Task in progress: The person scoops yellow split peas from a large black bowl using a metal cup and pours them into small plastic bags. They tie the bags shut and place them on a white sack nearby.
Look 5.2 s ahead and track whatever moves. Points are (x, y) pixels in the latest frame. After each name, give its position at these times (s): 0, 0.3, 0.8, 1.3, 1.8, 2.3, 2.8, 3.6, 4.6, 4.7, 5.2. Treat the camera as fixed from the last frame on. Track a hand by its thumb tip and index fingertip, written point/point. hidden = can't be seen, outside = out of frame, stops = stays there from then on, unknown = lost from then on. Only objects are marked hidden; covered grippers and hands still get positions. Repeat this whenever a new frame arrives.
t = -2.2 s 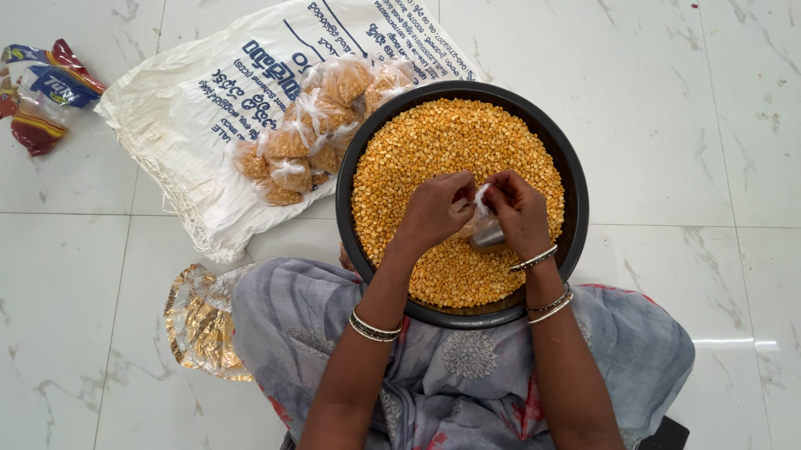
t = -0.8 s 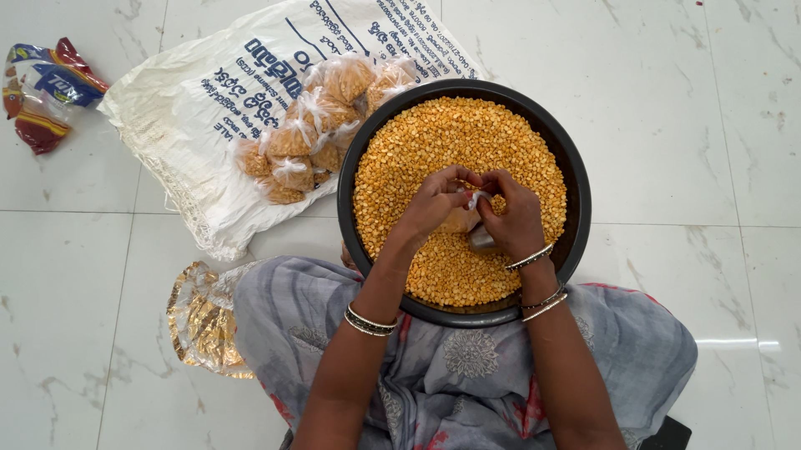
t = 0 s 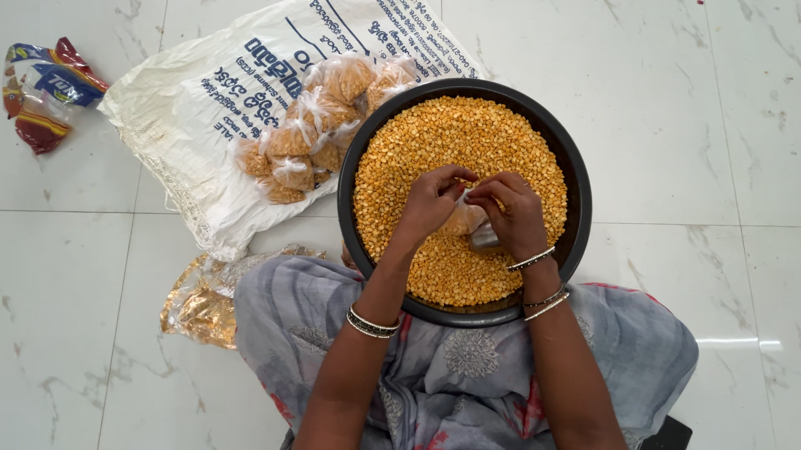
small plastic bag of split peas: (464, 216) (464, 215) (457, 215) (472, 212) (471, 181) (299, 153) (278, 175) (289, 176) (290, 175) (290, 174) (284, 177)
left hand: (463, 186)/(474, 178) (467, 189)/(465, 175) (454, 179)/(451, 177) (491, 201)/(479, 193) (473, 174)/(471, 166) (284, 130)/(285, 132) (279, 175)/(267, 162) (299, 170)/(280, 158) (303, 171)/(286, 160) (303, 171)/(286, 160) (293, 162)/(287, 147)
right hand: (471, 199)/(475, 193) (477, 194)/(483, 187) (467, 215)/(472, 208) (492, 182)/(495, 181) (493, 174)/(505, 171) (480, 187)/(488, 185) (482, 188)/(491, 186) (611, 154)/(619, 154) (571, 242)/(576, 254) (573, 245)/(577, 250) (605, 206)/(615, 213)

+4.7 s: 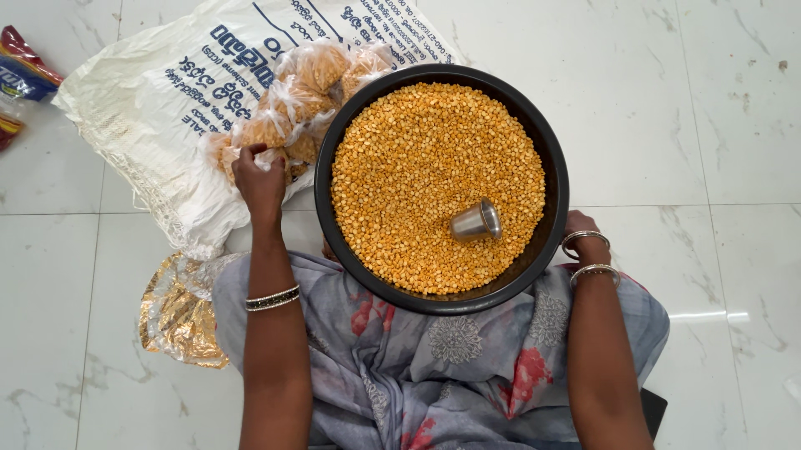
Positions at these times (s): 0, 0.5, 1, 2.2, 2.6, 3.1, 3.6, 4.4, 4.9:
small clear plastic bag: hidden (580, 203) (581, 214) (459, 106) (452, 95) (486, 128) (462, 120) (462, 107) (458, 104)
left hand: (280, 160)/(262, 148) (269, 150)/(262, 135) (286, 150)/(288, 136) (458, 113)/(450, 89) (441, 119)/(433, 100) (453, 133)/(454, 128) (421, 108)/(424, 115) (488, 171)/(477, 137) (453, 133)/(460, 120)
right hand: (556, 226)/(561, 231) (587, 186)/(597, 193) (599, 185)/(608, 192) (466, 141)/(469, 143) (484, 150)/(480, 148) (493, 144)/(503, 116) (479, 135)/(497, 143) (496, 130)/(505, 128) (466, 146)/(485, 131)

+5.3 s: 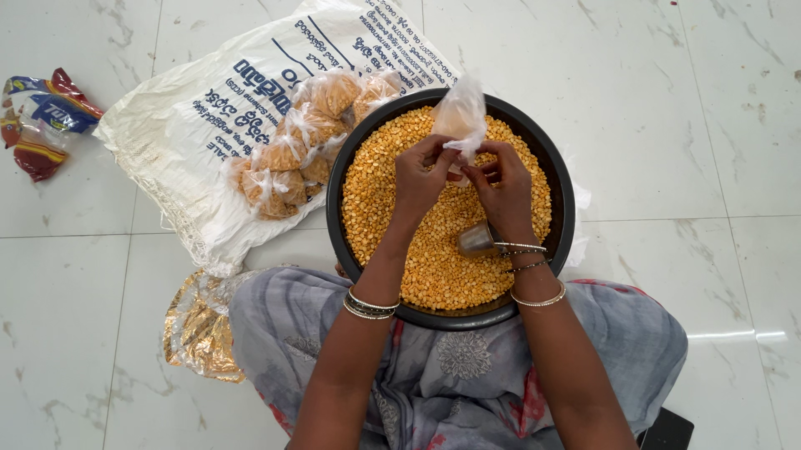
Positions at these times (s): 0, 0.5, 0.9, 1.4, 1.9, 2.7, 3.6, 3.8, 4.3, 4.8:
small clear plastic bag: (459, 125) (458, 129) (474, 129) (464, 131) (465, 164) (452, 165) (447, 166) stops
small metal cup: (477, 239) (477, 239) (477, 239) (477, 239) (477, 239) (477, 239) (477, 239) (477, 245) (459, 244) (460, 229)
left hand: (456, 151)/(461, 142) (448, 151)/(455, 141) (457, 149)/(459, 145) (462, 150)/(459, 158) (453, 152)/(457, 165) (437, 136)/(454, 147) (429, 131)/(448, 141) stops
right hand: (462, 167)/(479, 149) (481, 159)/(483, 157) (494, 149)/(494, 151) (478, 160)/(475, 159) (511, 147)/(495, 159) (482, 170)/(471, 171) (484, 186)/(493, 189) (480, 236)/(497, 229) (467, 240)/(464, 221) (442, 225)/(465, 218)

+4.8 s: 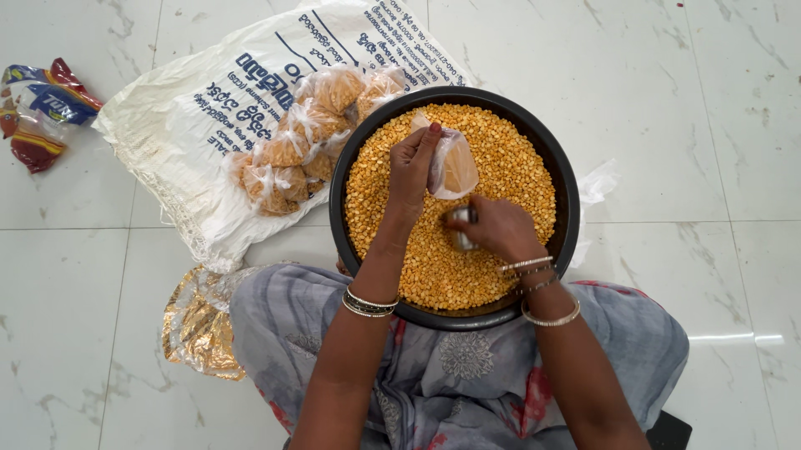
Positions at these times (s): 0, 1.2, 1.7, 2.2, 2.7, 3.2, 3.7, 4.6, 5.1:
small clear plastic bag: (452, 165) (444, 176) (446, 193) (445, 190) (444, 189) (440, 188) (445, 189) (454, 166) (472, 172)
small metal cup: (464, 228) (485, 160) (504, 158) (488, 186) (480, 189) (471, 182) (491, 172) (482, 221) (482, 221)
left hand: (434, 127)/(450, 138) (434, 134)/(445, 143) (451, 147)/(458, 159) (443, 144)/(453, 155) (442, 143)/(451, 154) (442, 140)/(452, 152) (442, 141)/(451, 151) (448, 137)/(454, 133) (442, 139)/(453, 138)
right hand: (446, 223)/(469, 217) (473, 180)/(490, 174) (487, 177)/(517, 168) (473, 205)/(515, 151) (458, 210)/(480, 167) (454, 207)/(480, 165) (473, 193)/(501, 162) (473, 182)/(480, 158) (495, 175)/(519, 156)

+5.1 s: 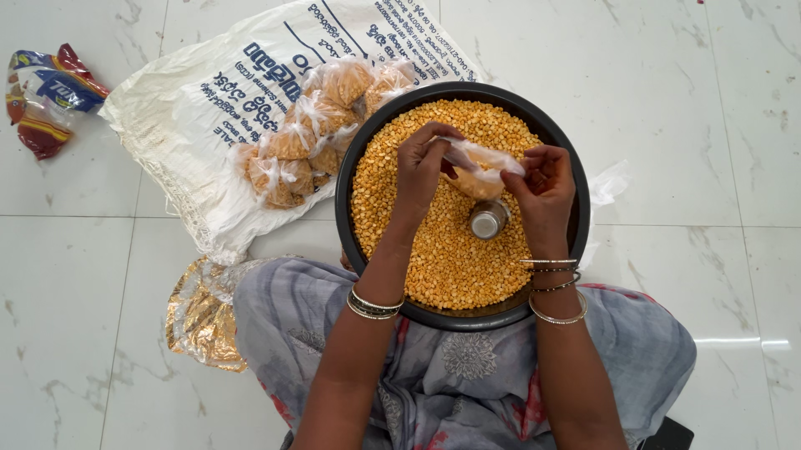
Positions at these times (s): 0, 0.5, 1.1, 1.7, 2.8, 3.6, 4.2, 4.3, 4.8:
small clear plastic bag: (479, 170) (486, 168) (485, 170) (478, 168) (463, 208) stops
left hand: (449, 136)/(461, 135) (454, 154)/(473, 129) (468, 144)/(453, 156) (437, 131)/(437, 149) (492, 166)/(484, 181) (486, 198)/(472, 190) (481, 201)/(471, 190) (481, 201)/(471, 190) (481, 189)/(475, 181)
right hand: (502, 174)/(528, 155) (538, 167)/(540, 156) (520, 159)/(528, 160) (516, 161)/(522, 163) (491, 181)/(497, 178) (492, 172)/(495, 173) (492, 175)/(493, 175) (492, 174)/(493, 175) (489, 182)/(483, 178)

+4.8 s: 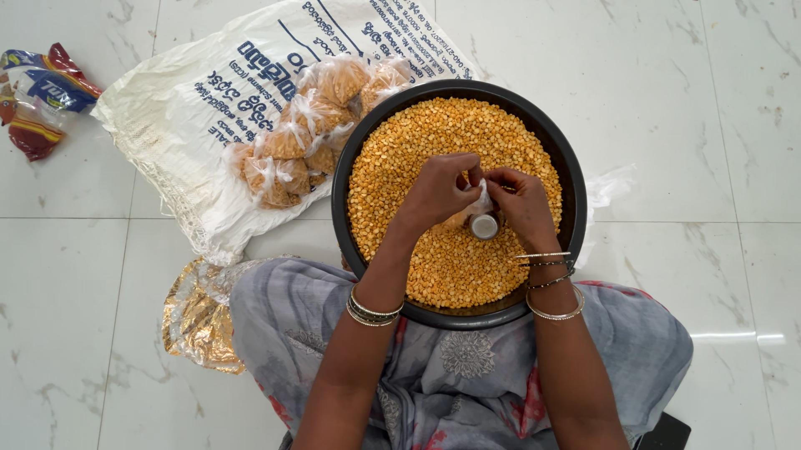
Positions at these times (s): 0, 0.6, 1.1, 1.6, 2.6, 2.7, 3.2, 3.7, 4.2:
small clear plastic bag: (464, 210) (456, 208) (454, 206) (458, 204) (452, 206) (450, 208) (460, 208) (466, 179) (287, 144)
left hand: (479, 188)/(473, 180) (470, 181)/(464, 164) (463, 177)/(471, 169) (461, 168)/(472, 159) (450, 167)/(453, 158) (450, 168)/(451, 161) (488, 194)/(480, 180) (472, 152)/(479, 150) (257, 128)/(261, 122)
right hand: (487, 181)/(481, 177) (471, 190)/(481, 164) (473, 186)/(482, 171) (470, 185)/(473, 174) (467, 203)/(473, 196) (464, 211)/(470, 203) (489, 172)/(493, 169) (490, 164)/(500, 167) (483, 169)/(494, 172)

